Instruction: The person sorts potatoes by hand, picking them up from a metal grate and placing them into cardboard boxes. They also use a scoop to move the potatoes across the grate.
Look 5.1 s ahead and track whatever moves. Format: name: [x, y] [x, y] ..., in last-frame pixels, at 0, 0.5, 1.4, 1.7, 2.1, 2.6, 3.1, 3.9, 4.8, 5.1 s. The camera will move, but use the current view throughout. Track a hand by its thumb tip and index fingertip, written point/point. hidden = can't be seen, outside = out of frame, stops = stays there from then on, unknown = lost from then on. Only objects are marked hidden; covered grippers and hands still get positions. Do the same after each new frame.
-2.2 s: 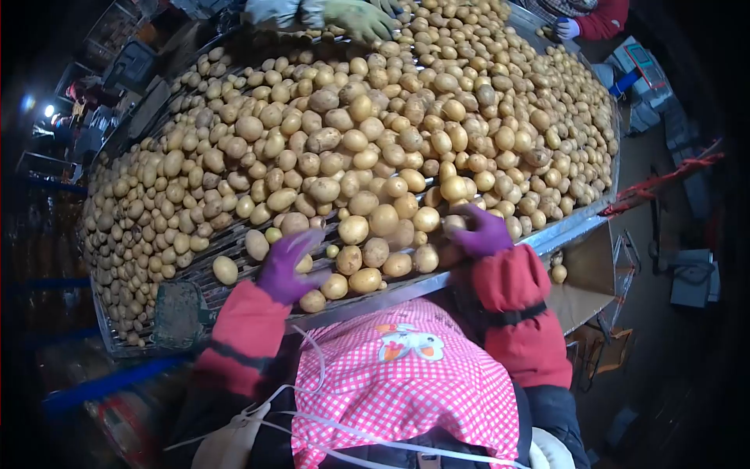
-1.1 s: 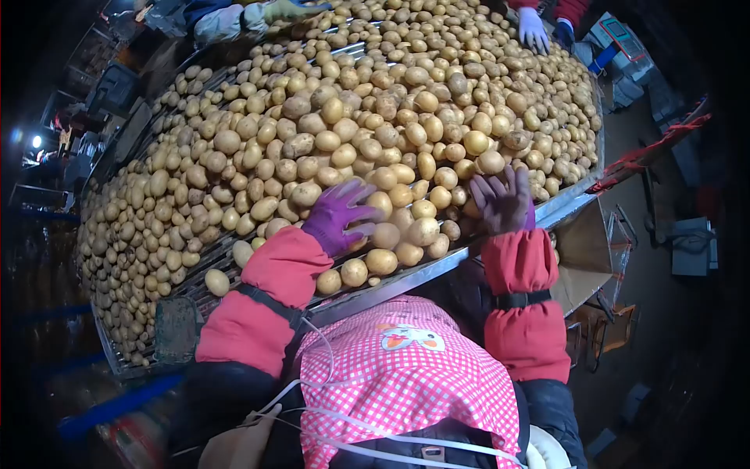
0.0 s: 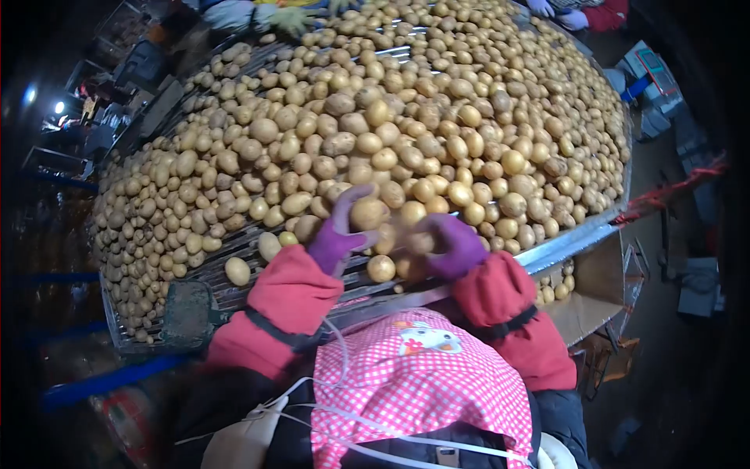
large round potato: [368, 212] [464, 215] hidden hidden hidden hidden hidden hidden hidden hidden
yellow potato: [420, 243] [480, 258] hidden hidden hidden hidden hidden hidden hidden hidden
yellow potato: hidden hidden [414, 217] [413, 217] [536, 288] [557, 322] hidden hidden hidden hidden
large round potato: hidden hidden [382, 269] [388, 237] [462, 217] [577, 296] hidden hidden hidden hidden
yellow potato: hidden hidden hidden hidden hidden hidden hidden [512, 165] [608, 332] hidden
left hand: [379, 241]/[372, 189] [471, 241]/[465, 190] [339, 247]/[338, 222] [409, 275]/[418, 258] [467, 241]/[474, 201] [572, 285]/[571, 268] [414, 229]/[409, 195] [335, 238]/[325, 205] [375, 231]/[378, 194] [436, 256]/[441, 210]
right hand: [409, 268]/[410, 237] [496, 223]/[473, 203] [435, 232]/[425, 214] [405, 225]/[405, 198] [555, 274]/[540, 267] [584, 307]/[563, 299] [592, 334]/[595, 326] [498, 174]/[509, 140] [621, 327]/[614, 318] [647, 321]/[644, 316]

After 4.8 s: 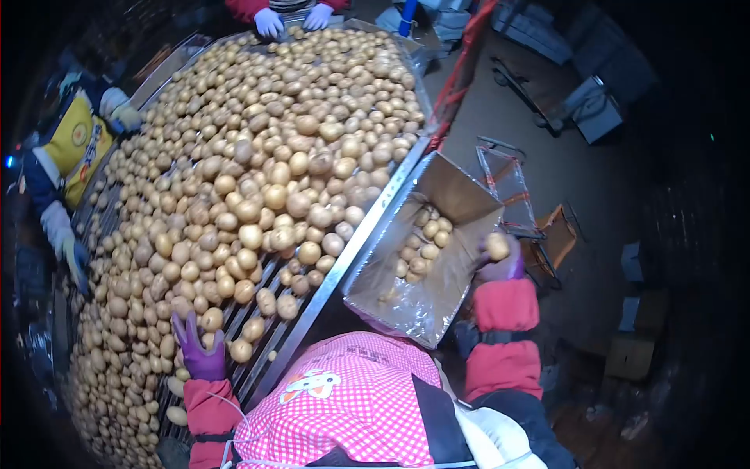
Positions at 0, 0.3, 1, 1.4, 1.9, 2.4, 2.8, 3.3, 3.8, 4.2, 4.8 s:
left hand: [214, 335]/[191, 311] [261, 324]/[235, 290] [262, 253]/[262, 214] [264, 183]/[260, 158] [255, 117]/[254, 99] [244, 100]/[238, 90] [240, 205]/[239, 176] [209, 252]/[200, 230] [207, 250]/[196, 230] [206, 251]/[196, 232] [211, 254]/[199, 231]
right hand: [508, 231]/[494, 230] [541, 196]/[536, 194] [326, 226]/[290, 207] [303, 156]/[283, 141] [296, 95]/[284, 85] [356, 164]/[354, 147] [365, 165]/[358, 146] [279, 151]/[275, 144] [247, 137]/[232, 130] [223, 151]/[223, 144] [364, 156]/[362, 146]

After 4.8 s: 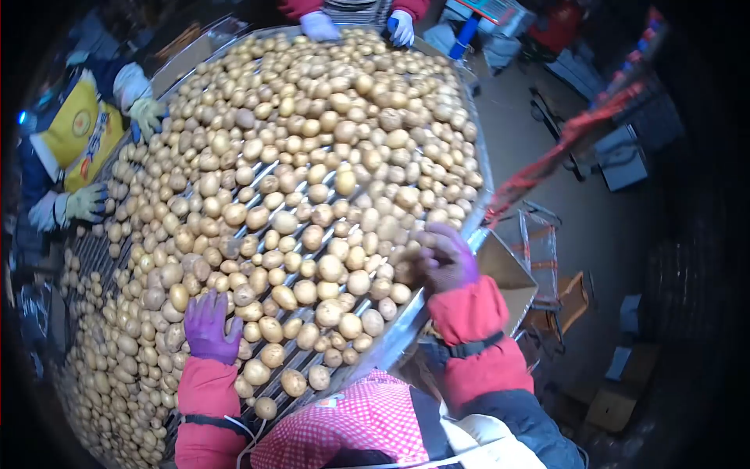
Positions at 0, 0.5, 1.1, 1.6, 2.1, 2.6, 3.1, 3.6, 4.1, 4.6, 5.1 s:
small potato: hidden hidden hidden hidden hidden hidden [510, 297] [561, 327] hidden hidden hidden
left hand: [238, 321]/[224, 295] [237, 318]/[222, 293] [229, 319]/[214, 295] [228, 323]/[215, 299] [230, 328]/[215, 302] [230, 329]/[216, 306] [233, 324]/[221, 304] [231, 319]/[222, 299] [236, 309]/[225, 288] [247, 398]/[234, 379] [272, 422]/[253, 392]
right hand: [427, 246]/[426, 233] [490, 216]/[486, 207] [326, 174]/[322, 161] [269, 165]/[273, 155] [264, 248]/[260, 240] [254, 279]/[260, 269] [518, 301]/[520, 287] [570, 322]/[571, 309] [471, 458]/[482, 456] [404, 362]/[399, 345] [340, 288]/[326, 269]

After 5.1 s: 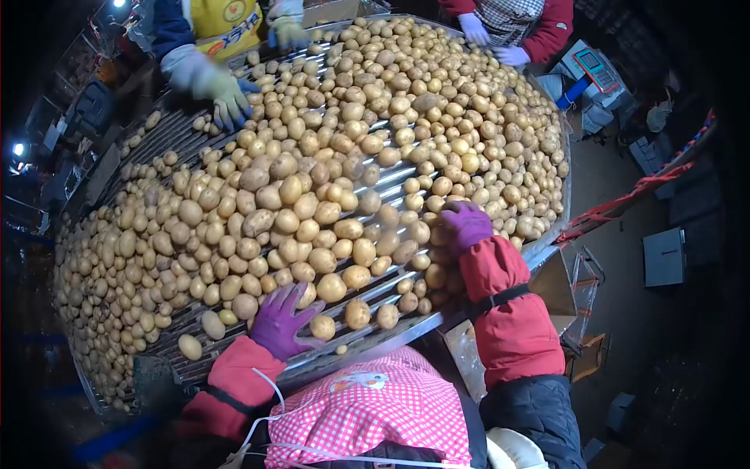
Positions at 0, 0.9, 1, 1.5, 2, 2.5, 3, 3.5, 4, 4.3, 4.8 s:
yellow potato: hidden hidden hidden [371, 246] [483, 339] hidden hidden hidden hidden hidden hidden
handful of yellow potatoes: hidden hidden hidden hidden hidden [376, 297] [480, 321] [515, 388] hidden hidden hidden
large round potato: hidden hidden hidden hidden hidden hidden [371, 268] [477, 306] hidden hidden hidden
left hand: [324, 343]/[321, 305] [389, 272]/[395, 237] [370, 236]/[364, 201] [290, 271]/[286, 241] [350, 260]/[375, 235] [347, 271]/[343, 235] [362, 263]/[372, 232] [484, 300]/[484, 291] [457, 300]/[461, 276] [268, 312]/[248, 280] [295, 330]/[272, 284]
right hand: [443, 241]/[439, 220] [462, 218]/[474, 193] [468, 241]/[481, 219] [374, 260]/[378, 230] [508, 323]/[489, 319] [394, 298]/[391, 278] [488, 311]/[481, 287] [533, 385]/[526, 375] [535, 405]/[532, 396] [462, 319]/[464, 299] [405, 262]/[397, 238]

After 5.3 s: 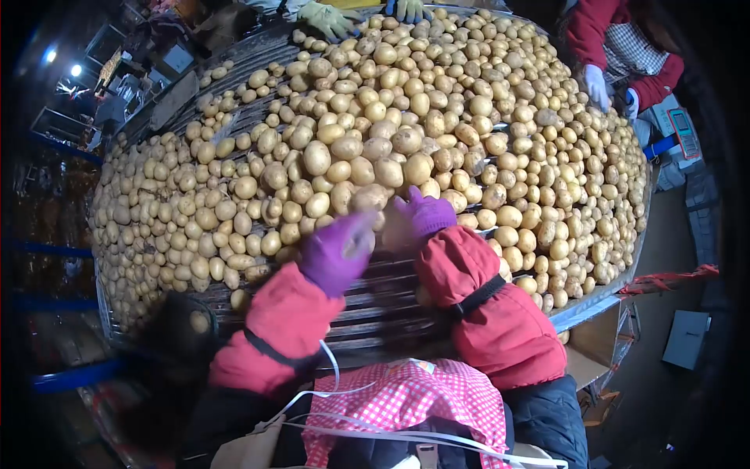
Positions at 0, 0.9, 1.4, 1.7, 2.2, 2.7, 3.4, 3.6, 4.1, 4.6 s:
large pale potato: [368, 202] [535, 312] hidden hidden hidden hidden hidden hidden hidden hidden
yellow potato: [396, 229] [543, 366] [546, 435] hidden hidden hidden hidden hidden hidden hidden
yellow potato: hidden hidden hidden hidden [440, 295] [546, 390] hidden hidden hidden hidden
left hand: [371, 234]/[375, 213] [538, 337]/[546, 285] [567, 339]/[571, 321] [451, 265]/[447, 237] [383, 284]/[385, 251] [537, 281]/[530, 264] [469, 292]/[475, 263] [408, 266]/[410, 238] [410, 265]/[422, 242] [409, 261]/[421, 241]
right hand: [428, 264]/[420, 235] [570, 346]/[556, 345] [558, 438]/[557, 427] [582, 405]/[582, 395] [438, 304]/[437, 278] [564, 384]/[553, 373] [583, 368]/[590, 354] [546, 286]/[559, 256] [563, 188]/[572, 167] [506, 226]/[513, 203]

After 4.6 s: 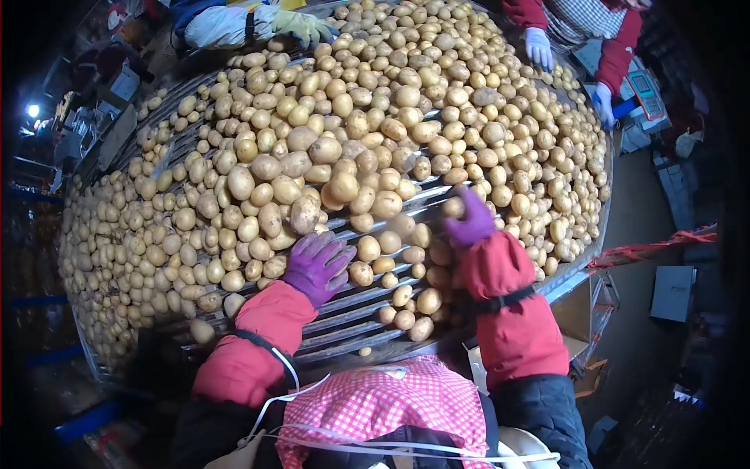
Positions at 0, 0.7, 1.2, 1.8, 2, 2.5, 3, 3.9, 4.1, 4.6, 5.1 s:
yellow potato: hidden [462, 256] [544, 277] hidden hidden hidden hidden hidden hidden hidden hidden
left hand: [345, 272]/[353, 251] [344, 274]/[355, 251] [345, 274]/[354, 252] [340, 274]/[346, 254] [342, 270]/[348, 251] [344, 270]/[351, 250] [347, 274]/[354, 253] [344, 198]/[341, 170] [291, 195]/[283, 173] [368, 282]/[376, 253] [323, 244]/[330, 214]
right hand: [445, 220]/[451, 195] [454, 264]/[462, 236] [567, 263]/[542, 258] [348, 207]/[336, 181] [358, 196]/[351, 170] [445, 201]/[449, 179] [518, 242]/[503, 222] [534, 341]/[541, 328] [478, 321]/[494, 298] [482, 282]/[494, 263] [451, 222]/[448, 211]

